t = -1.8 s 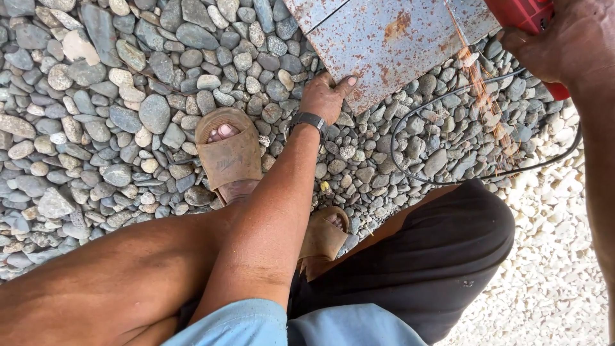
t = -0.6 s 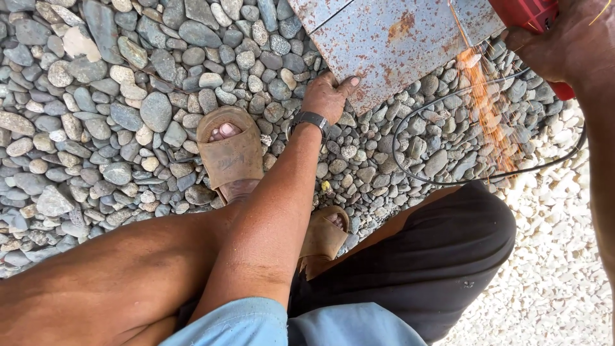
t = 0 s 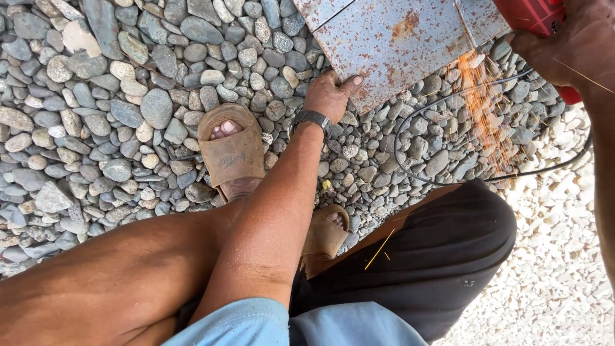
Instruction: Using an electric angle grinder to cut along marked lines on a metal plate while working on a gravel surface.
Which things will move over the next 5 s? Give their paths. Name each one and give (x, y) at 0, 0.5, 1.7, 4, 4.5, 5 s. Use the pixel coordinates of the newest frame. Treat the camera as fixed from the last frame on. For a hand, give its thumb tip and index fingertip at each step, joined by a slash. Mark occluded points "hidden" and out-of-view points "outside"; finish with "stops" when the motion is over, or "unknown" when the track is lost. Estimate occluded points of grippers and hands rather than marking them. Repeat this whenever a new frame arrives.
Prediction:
red angle grinder: (538, 19) (539, 19) (536, 12) hidden (554, 69) (578, 92)
small rusty square metal plate: (396, 40) (396, 41) (394, 38) (377, 40) (380, 29) (380, 29)
left hand: (359, 77)/(340, 90) (359, 77)/(341, 87) (359, 75)/(341, 87) (354, 69)/(328, 65) (396, 88)/(386, 80) (496, 170)/(541, 135)
right hand: (515, 39)/outside (513, 30)/(541, 5) (507, 20)/(522, 0) unknown

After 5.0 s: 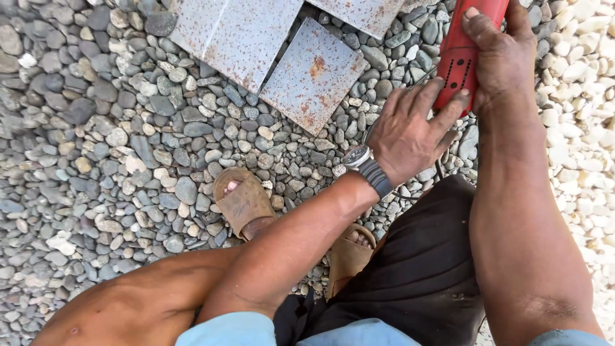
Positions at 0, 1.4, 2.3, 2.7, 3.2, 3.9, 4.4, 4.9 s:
red angle grinder: (468, 43) (521, 57) (499, 59) (478, 53) (450, 90) (526, 87) (489, 103) (493, 93)
small rusty square metal plate: (313, 76) (336, 91) (349, 1) (331, 5) outside (330, 36) outside outside
left hand: (458, 137)/(465, 91) (330, 105)/(329, 122) outside outside/(275, 2) outside (298, 42)/(303, 33) outside outside
right hand: (468, 12)/outside (576, 21)/(571, 4) (463, 80)/(514, 52) (443, 79)/(500, 46) (424, 122)/(467, 78) (488, 116)/(556, 75) (459, 127)/(520, 82) (447, 134)/(533, 77)

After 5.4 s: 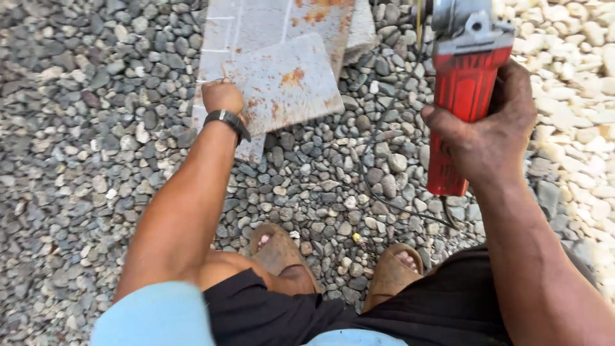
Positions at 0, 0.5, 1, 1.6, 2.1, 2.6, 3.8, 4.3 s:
red angle grinder: (467, 82) (512, 89) (473, 76) (424, 73) (425, 73) (445, 81) (436, 84) (444, 87)
small rusty square metal plate: (283, 85) (297, 85) (268, 56) (341, 101) (336, 94) (311, 80) (314, 85) (286, 75)
left hand: (231, 103)/(226, 91) (321, 125)/(295, 88) (249, 62)/(250, 53) (314, 109)/(311, 113) (310, 104)/(297, 87) (282, 86)/(286, 77) (289, 92)/(289, 85) (257, 73)/(256, 58)
right hand: (429, 104)/(480, 64) (470, 101)/(519, 76) (437, 97)/(490, 52) (411, 113)/(464, 48) (415, 113)/(465, 47) (434, 117)/(480, 61) (431, 124)/(472, 63) (425, 116)/(467, 65)

